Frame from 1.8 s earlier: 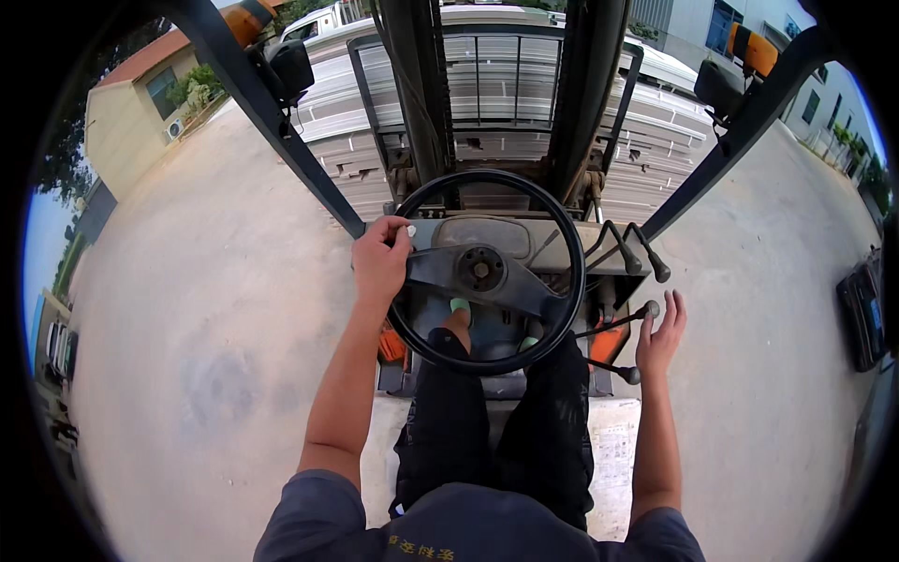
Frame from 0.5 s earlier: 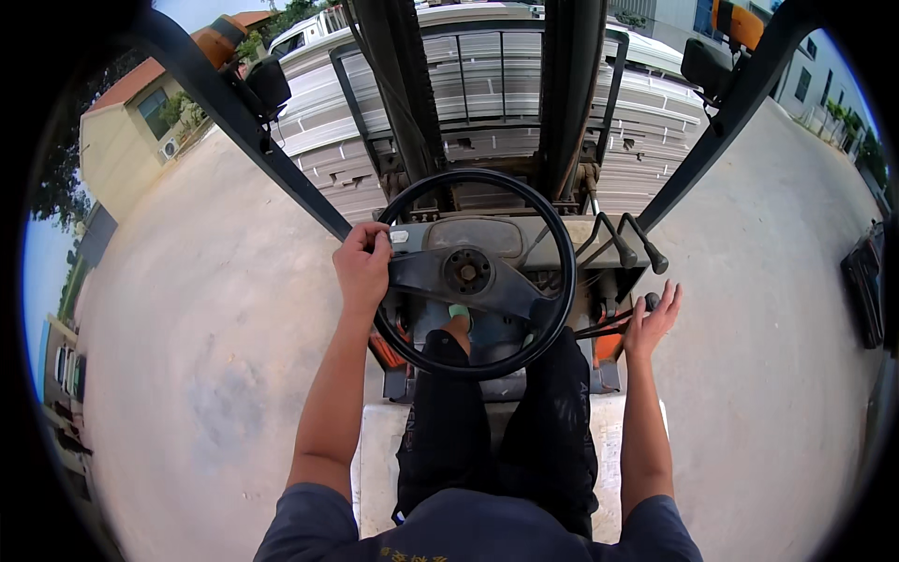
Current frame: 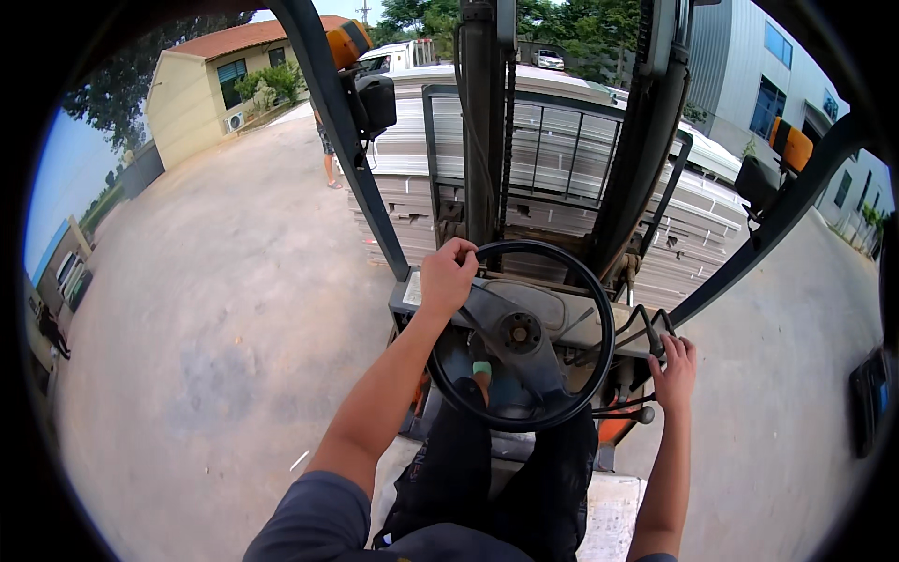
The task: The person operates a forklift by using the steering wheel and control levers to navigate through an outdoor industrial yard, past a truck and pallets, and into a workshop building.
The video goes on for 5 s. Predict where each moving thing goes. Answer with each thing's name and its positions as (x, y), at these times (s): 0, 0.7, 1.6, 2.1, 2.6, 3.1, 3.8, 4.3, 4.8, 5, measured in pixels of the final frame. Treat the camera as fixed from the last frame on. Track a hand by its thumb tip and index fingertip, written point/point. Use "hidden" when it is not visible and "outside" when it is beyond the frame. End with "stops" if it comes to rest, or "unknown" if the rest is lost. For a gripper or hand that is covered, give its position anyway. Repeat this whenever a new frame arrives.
black steering wheel: (520, 333) (496, 328) (514, 334) (532, 332) (532, 322) (519, 322) (479, 323) (400, 367) (368, 387) (365, 388)
bent black hydraulic tilt lever: (671, 332) (642, 314) (665, 323) (672, 309) (678, 300) (673, 301) (658, 300) (619, 336) (591, 362) (581, 364)
left hand: (468, 251)/(470, 250) (616, 302)/(613, 300) (493, 383)/(495, 376) (592, 396)/(592, 393) (476, 264)/(475, 259) (638, 352)/(635, 351) (408, 238)/(412, 237) (352, 259)/(354, 257) (326, 278)/(326, 276) (326, 280)/(327, 277)
right hand: (652, 356)/(664, 334) (643, 332)/(657, 323) (653, 330)/(667, 336) (661, 314)/(679, 335) (667, 296)/(687, 320) (665, 294)/(685, 320) (653, 292)/(676, 321) (626, 327)/(658, 344) (598, 347)/(632, 372) (590, 350)/(624, 377)

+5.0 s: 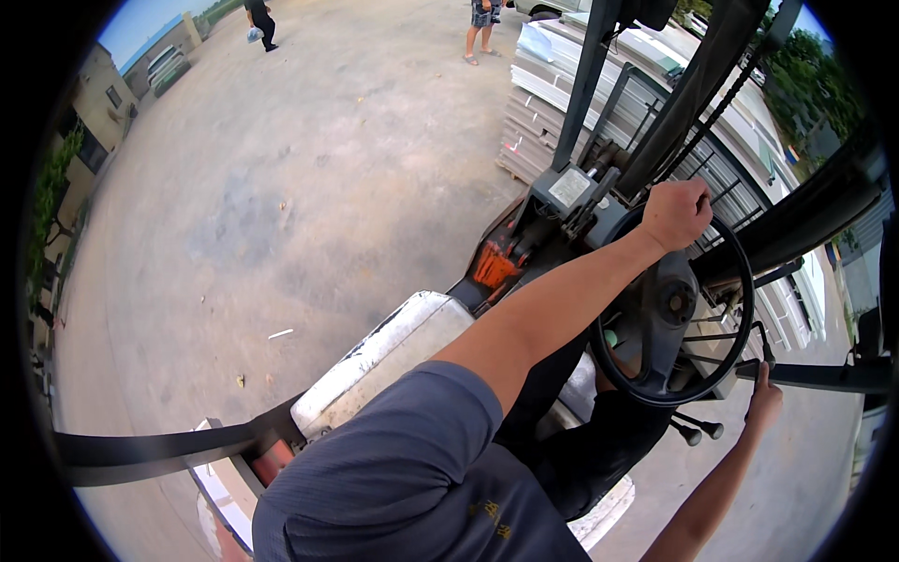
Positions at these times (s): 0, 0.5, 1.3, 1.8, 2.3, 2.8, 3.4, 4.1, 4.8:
black steering wheel: (673, 301) (669, 286) (706, 320) (726, 302) (732, 304) (739, 303) (731, 301) (726, 301) (743, 306)
bent black hydraulic tilt lever: (761, 364) (756, 348) (784, 362) (789, 346) (793, 349) (784, 379) stops
black round-knob gear lever: (684, 430) (684, 430) (684, 430) (684, 430) (684, 430) (695, 411) (659, 459) (671, 463) (671, 463)
left hand: (705, 199)/(704, 196) (696, 190)/(695, 188) (733, 209)/(735, 206) (743, 199)/(743, 201) (747, 200)/(748, 203) (754, 201)/(756, 204) (749, 200)/(750, 203) (807, 291)/(807, 290) (719, 368)/(726, 367)
right hand: (765, 358)/(759, 388) (760, 343)/(753, 375) (790, 360)/(805, 364) (797, 338)/(810, 347) (800, 340)/(812, 349) (753, 406)/(758, 405) (698, 461)/(694, 465) (779, 373)/(777, 376) (779, 374)/(777, 377)

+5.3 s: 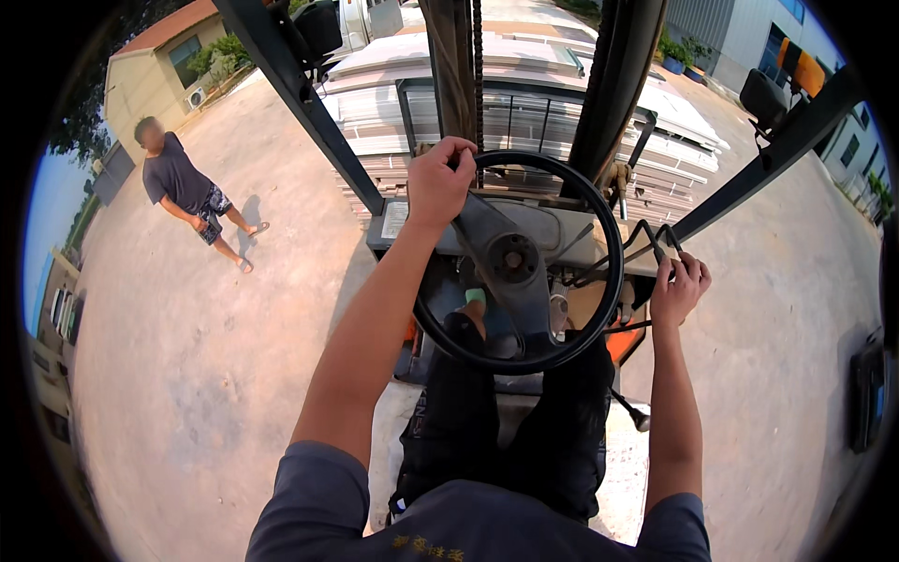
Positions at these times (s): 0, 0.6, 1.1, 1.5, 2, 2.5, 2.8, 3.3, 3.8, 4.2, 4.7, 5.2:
black steering wheel: (514, 260) (500, 262) (491, 259) (491, 264) (498, 267) (502, 262) (500, 261) (505, 266) (513, 262) (518, 254) (479, 261) (375, 308)
bent black hydraulic tilt lever: (678, 249) (673, 251) (667, 248) (665, 250) (671, 255) (672, 250) (672, 248) (679, 255) (678, 285) (676, 278) (654, 279) (601, 305)
bent black hydraulic lift lever: (656, 247) (656, 247) (656, 247) (656, 247) (656, 247) (656, 247) (656, 247) (656, 247) (650, 283) (649, 277) (633, 283) (594, 314)
left hand: (470, 145)/(475, 143) (437, 222)/(439, 220) (562, 359)/(561, 356) (448, 303)/(449, 295) (586, 158)/(581, 156) (472, 146)/(470, 146) (463, 146)/(461, 146) (449, 161)/(449, 160) (458, 154)/(457, 152) (468, 145)/(469, 146) (435, 156)/(435, 154) (349, 213)/(348, 211)
right hand: (665, 253)/(668, 256) (661, 259)/(664, 262) (656, 260)/(659, 265) (655, 261)/(659, 266) (659, 264)/(662, 269) (661, 259)/(665, 263) (660, 259)/(663, 263) (660, 294)/(665, 303) (655, 300)/(665, 309) (654, 295)/(665, 304) (635, 298)/(646, 310) (584, 331)/(600, 345)

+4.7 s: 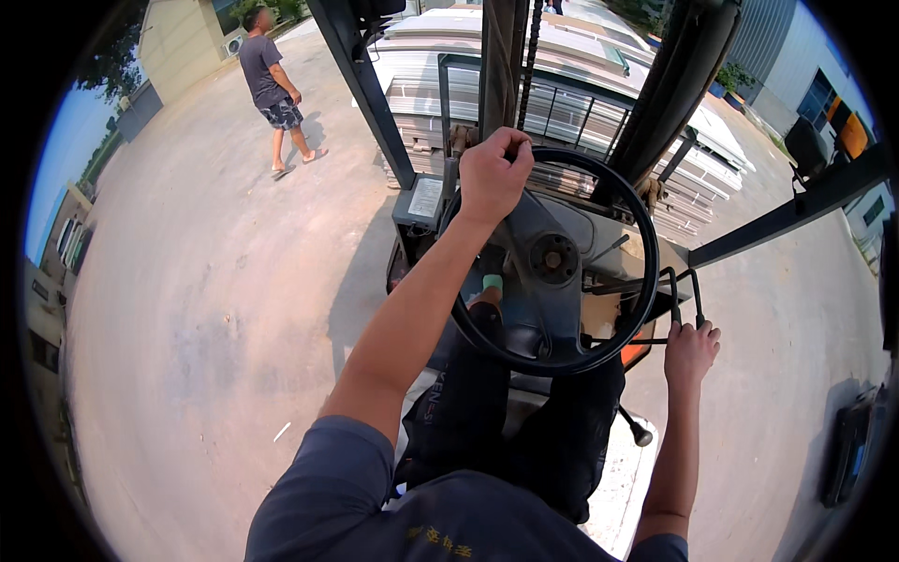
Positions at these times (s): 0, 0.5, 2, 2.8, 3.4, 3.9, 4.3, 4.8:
black steering wheel: (551, 260) (431, 292) (536, 271) (576, 257) (587, 255) (584, 259) (590, 261) (595, 262)
bent black hydraulic tilt lever: (698, 306) (651, 321) (708, 309) (716, 298) (728, 292) stops
bent black hydraulic lift lever: (674, 305) (579, 338) (678, 319) (696, 304) (699, 308) (700, 313) stops
left hand: (525, 142)/(524, 140) (418, 184)/(417, 181) (505, 143)/(504, 137) (541, 137)/(543, 133) (550, 133)/(550, 131) (544, 130)/(543, 129) (549, 134)/(548, 132) (552, 132)/(552, 130)
right hand: (677, 321)/(684, 335) (626, 345)/(637, 361) (684, 338)/(689, 349) (690, 323)/(697, 333) (700, 322)/(693, 329) (706, 327)/(695, 330) (713, 328)/(688, 326) (714, 326)/(683, 324)

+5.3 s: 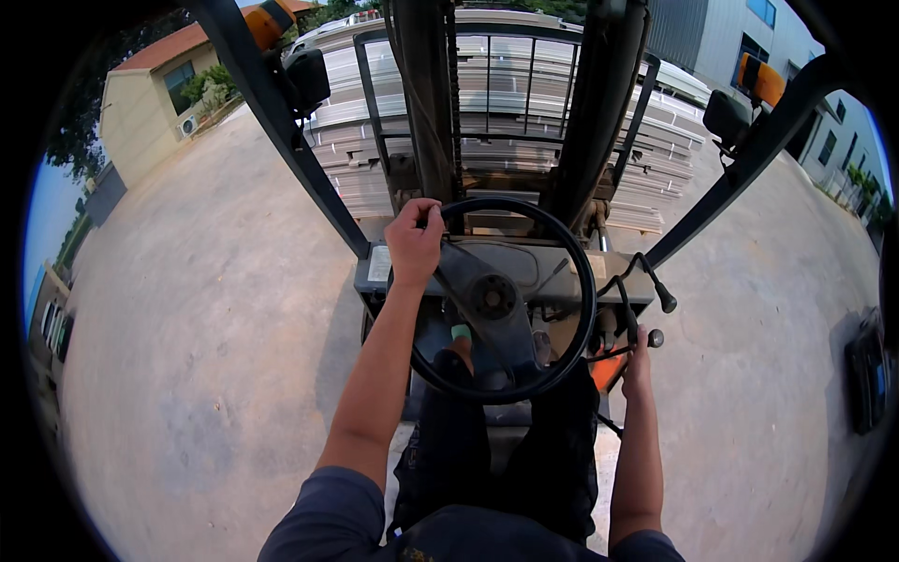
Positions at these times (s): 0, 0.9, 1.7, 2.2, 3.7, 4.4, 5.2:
black steering wheel: (493, 298) (493, 289) (500, 284) (487, 288) (488, 302) (421, 365) (477, 302)
bent black hydraulic tilt lever: (659, 285) (659, 285) (659, 285) (659, 285) (651, 276) (619, 323) (647, 280)
bent black hydraulic lift lever: (629, 313) (625, 306) (625, 288) stops
left hand: (434, 204)/(436, 203) (440, 201)/(442, 200) (443, 198)/(445, 196) (432, 203)/(434, 202) (427, 209)/(429, 207) (368, 275)/(367, 269) (442, 336)/(442, 333)
right hand: (643, 322)/(620, 326) (635, 314)/(621, 321) (637, 294)/(607, 306) (639, 287)/(607, 303) (643, 287)/(644, 285) (614, 351)/(620, 324) (640, 308)/(640, 280)

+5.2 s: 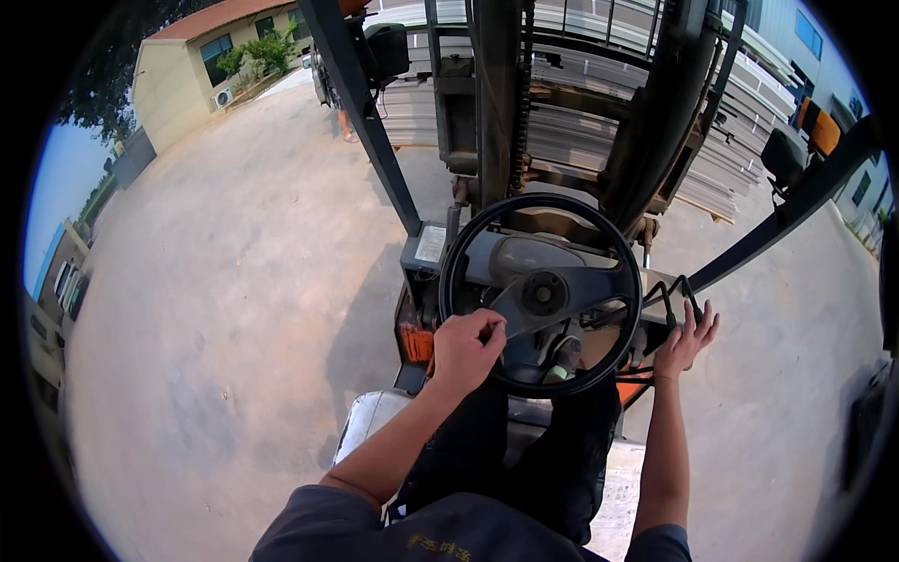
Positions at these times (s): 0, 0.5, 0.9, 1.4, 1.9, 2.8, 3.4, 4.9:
black steering wheel: (541, 294) (536, 291) (550, 291) (538, 296) (532, 295) (527, 297) (503, 333) (554, 293)
bent black hydraulic tilt lever: (692, 301) (687, 297) (694, 300) (690, 305) (685, 302) (680, 300) (667, 336) (694, 301)
left hand: (500, 322)/(501, 318) (655, 313)/(650, 313) (494, 227)/(492, 224) (663, 295)/(659, 291) (641, 237)/(639, 234) (617, 213)/(614, 213) (571, 235)/(568, 235) (569, 366)/(574, 362)
right hand: (682, 326)/(687, 299) (677, 321)/(682, 294) (684, 324)/(689, 299) (680, 328)/(684, 303) (674, 328)/(678, 301) (669, 331)/(674, 302) (656, 364)/(664, 338) (681, 322)/(677, 311)

